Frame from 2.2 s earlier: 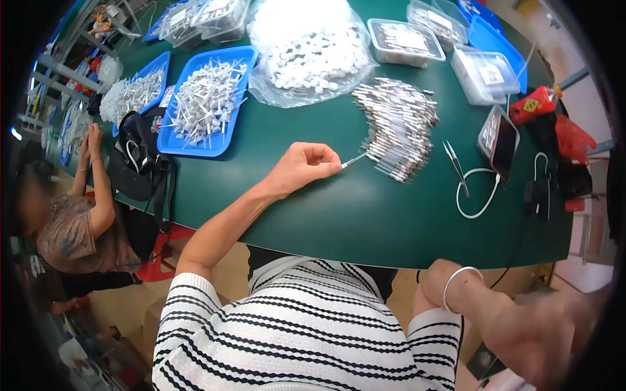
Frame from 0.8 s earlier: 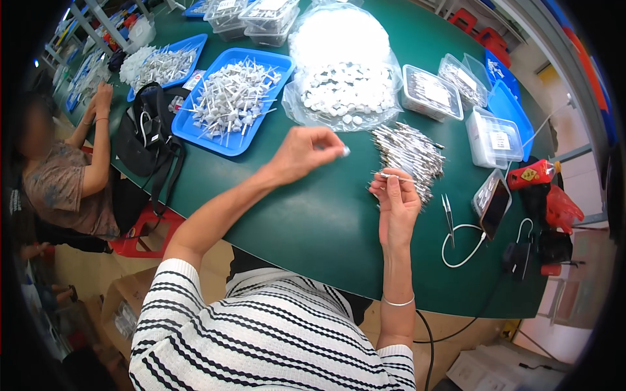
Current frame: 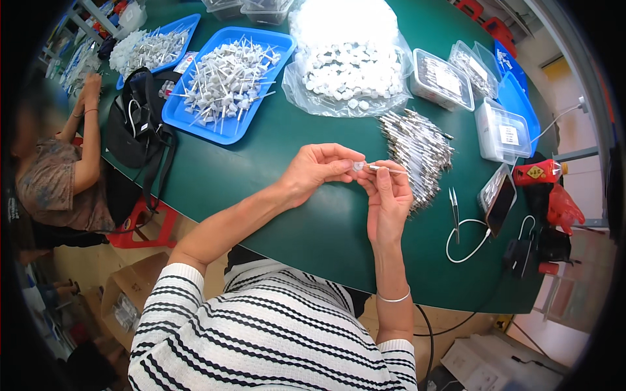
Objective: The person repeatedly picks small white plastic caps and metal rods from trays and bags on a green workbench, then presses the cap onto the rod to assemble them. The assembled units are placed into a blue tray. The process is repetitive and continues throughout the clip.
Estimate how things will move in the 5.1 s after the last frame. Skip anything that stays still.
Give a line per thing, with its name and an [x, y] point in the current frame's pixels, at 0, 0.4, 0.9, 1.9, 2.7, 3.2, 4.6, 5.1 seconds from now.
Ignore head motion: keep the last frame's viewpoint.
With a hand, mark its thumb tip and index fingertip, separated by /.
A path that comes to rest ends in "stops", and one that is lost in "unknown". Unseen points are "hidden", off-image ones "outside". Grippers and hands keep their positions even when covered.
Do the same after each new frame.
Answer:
left hand: [351, 163]/[360, 158] [351, 167]/[361, 159] [351, 164]/[360, 160] [349, 162]/[359, 163] [349, 162]/[359, 168] stops
right hand: [384, 170]/[379, 163] [383, 170]/[383, 168] [383, 172]/[383, 169] [381, 175]/[385, 171] [376, 176]/[379, 174] stops

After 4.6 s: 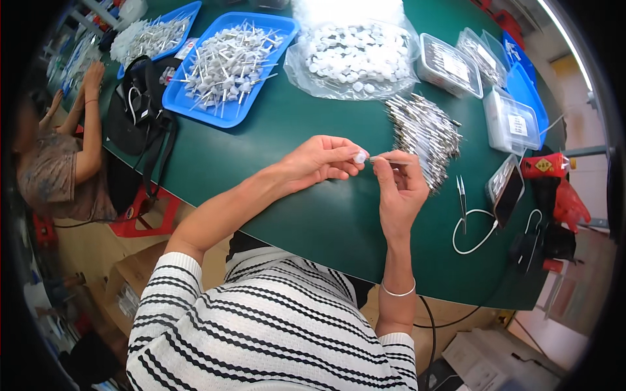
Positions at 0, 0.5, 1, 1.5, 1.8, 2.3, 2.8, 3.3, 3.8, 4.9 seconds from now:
small white plastic cap: [360, 157] [361, 156] hidden hidden hidden hidden [374, 159] [364, 159] stops
left hand: [354, 147]/[362, 156] [354, 148]/[363, 155] [392, 143]/[397, 138] [398, 141]/[405, 138] [393, 138]/[399, 133] [383, 136]/[386, 131] [368, 151]/[377, 157] [363, 150]/[370, 158] [361, 150]/[371, 155] [359, 146]/[369, 155]
right hand: [379, 161]/[382, 159] [382, 160]/[384, 159] [404, 144]/[406, 141] [412, 144]/[412, 142] [411, 142]/[413, 139] [395, 132]/[397, 127] [388, 156]/[387, 153] [383, 159]/[383, 156] [382, 158]/[383, 156] [378, 160]/[381, 156]

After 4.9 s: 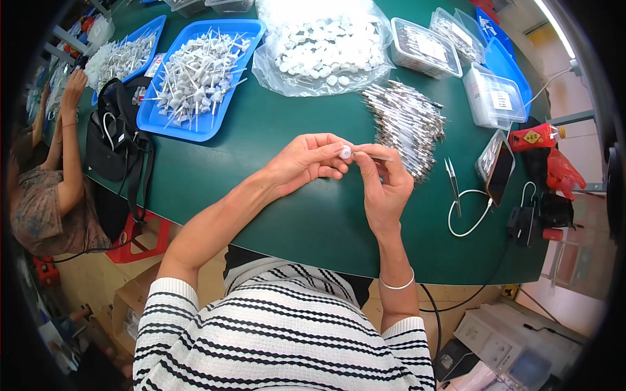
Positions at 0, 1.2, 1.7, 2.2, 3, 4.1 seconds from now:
right hand: [361, 155]/[363, 150] [357, 157]/[359, 150] [363, 154]/[362, 149] [380, 148]/[376, 145] [366, 152]/[364, 147] [366, 153]/[361, 147]

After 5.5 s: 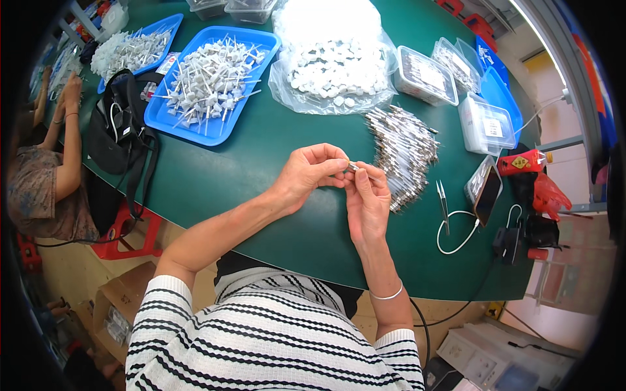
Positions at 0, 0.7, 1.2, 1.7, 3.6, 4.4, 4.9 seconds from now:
thin white and metal rod: [369, 176] [373, 175] [383, 171] [377, 175] stops
small white plastic cap: hidden hidden [342, 160] [349, 174] [347, 168] stops
right hand: [364, 172]/[360, 165] [370, 172]/[367, 169] [377, 173]/[379, 162] [373, 173]/[372, 169] stops

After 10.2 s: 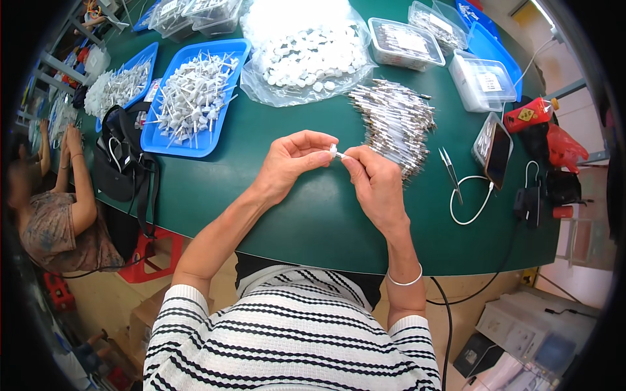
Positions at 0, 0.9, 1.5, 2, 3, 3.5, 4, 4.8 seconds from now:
thin white and metal rod: [345, 157] [340, 158] [346, 161] [344, 158] [239, 108] hidden hidden hidden
small white plastic cap: [334, 151] [333, 154] [338, 158] [335, 154] [256, 109] hidden hidden hidden
thin white and metal rod: hidden hidden hidden hidden hidden [384, 183] [392, 160] [373, 144]
left hand: [327, 154]/[332, 141] [327, 160]/[329, 150] [329, 164]/[333, 154] [334, 162]/[333, 145] [244, 103]/[250, 102] [211, 82]/[210, 75] [320, 92]/[320, 82] [336, 140]/[346, 145]
right hand: [346, 160]/[348, 162] [341, 160]/[345, 162] [342, 163]/[336, 162] [339, 160]/[344, 154] [402, 146]/[402, 138] [392, 188]/[395, 185] [385, 162]/[384, 156] [368, 146]/[366, 142]

